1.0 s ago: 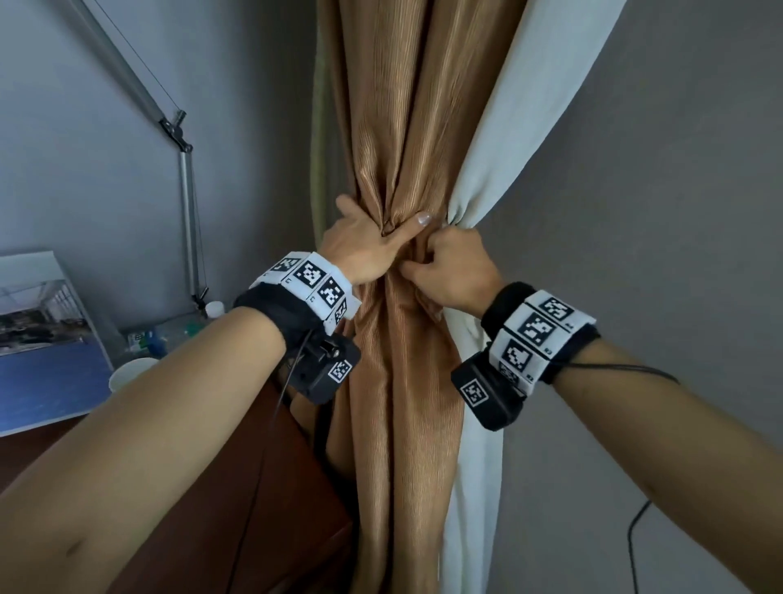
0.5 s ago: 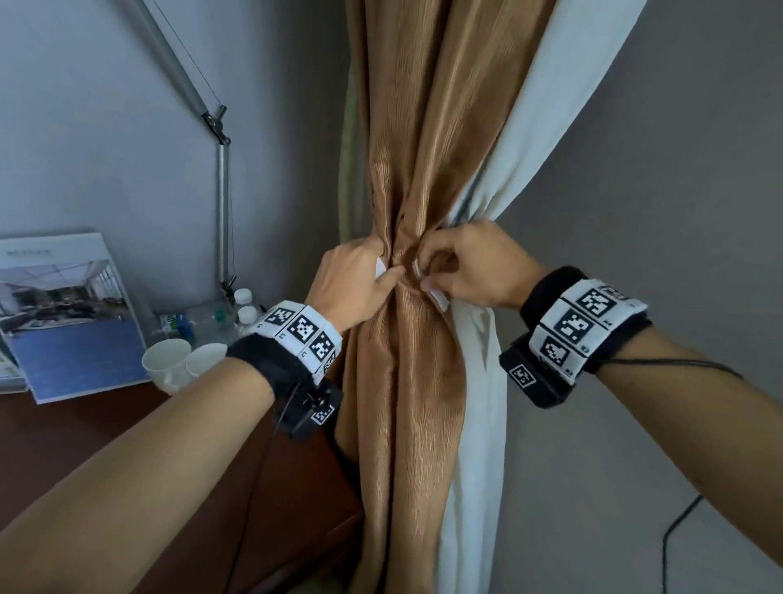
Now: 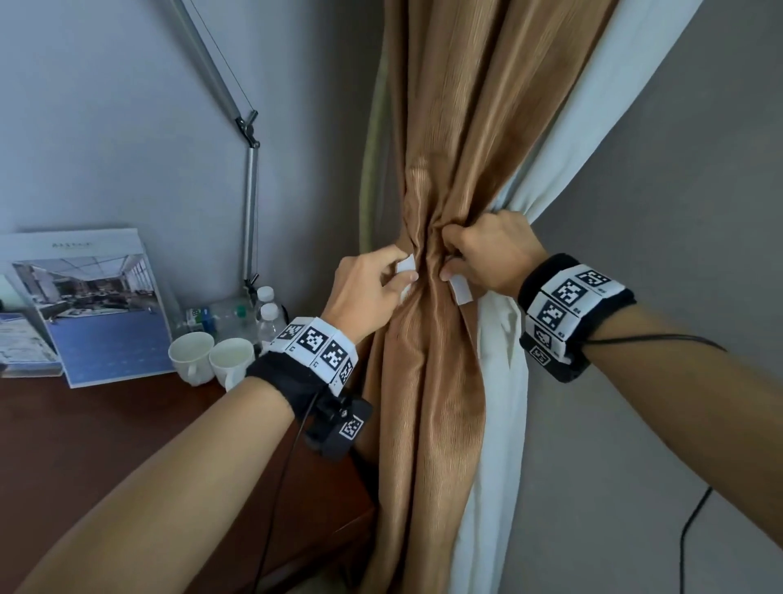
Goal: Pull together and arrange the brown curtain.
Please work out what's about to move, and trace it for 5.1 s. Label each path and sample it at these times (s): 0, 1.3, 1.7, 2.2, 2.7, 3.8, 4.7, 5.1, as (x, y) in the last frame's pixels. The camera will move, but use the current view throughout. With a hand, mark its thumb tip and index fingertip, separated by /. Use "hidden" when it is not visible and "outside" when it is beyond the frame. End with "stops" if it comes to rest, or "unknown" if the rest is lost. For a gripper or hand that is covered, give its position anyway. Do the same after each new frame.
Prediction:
brown curtain with white lining: (434, 269) (438, 248) (441, 256) (439, 255) (452, 247) (446, 250) stops
brown fabric curtain tieback: (459, 288) (453, 278) (457, 277) (460, 272) (471, 259) (467, 245) (458, 250) (453, 250)
left hand: (413, 274)/(410, 272) (433, 253)/(423, 269) (445, 268)/(435, 277) (437, 260)/(442, 264) (451, 247)/(447, 256) (461, 233)/(445, 239) stops
right hand: (435, 268)/(453, 237) (435, 243)/(440, 249) (433, 230)/(444, 240) (447, 231)/(445, 241) (479, 219)/(476, 232) (439, 266)/(449, 256) (446, 272)/(453, 268) (450, 271)/(474, 247)

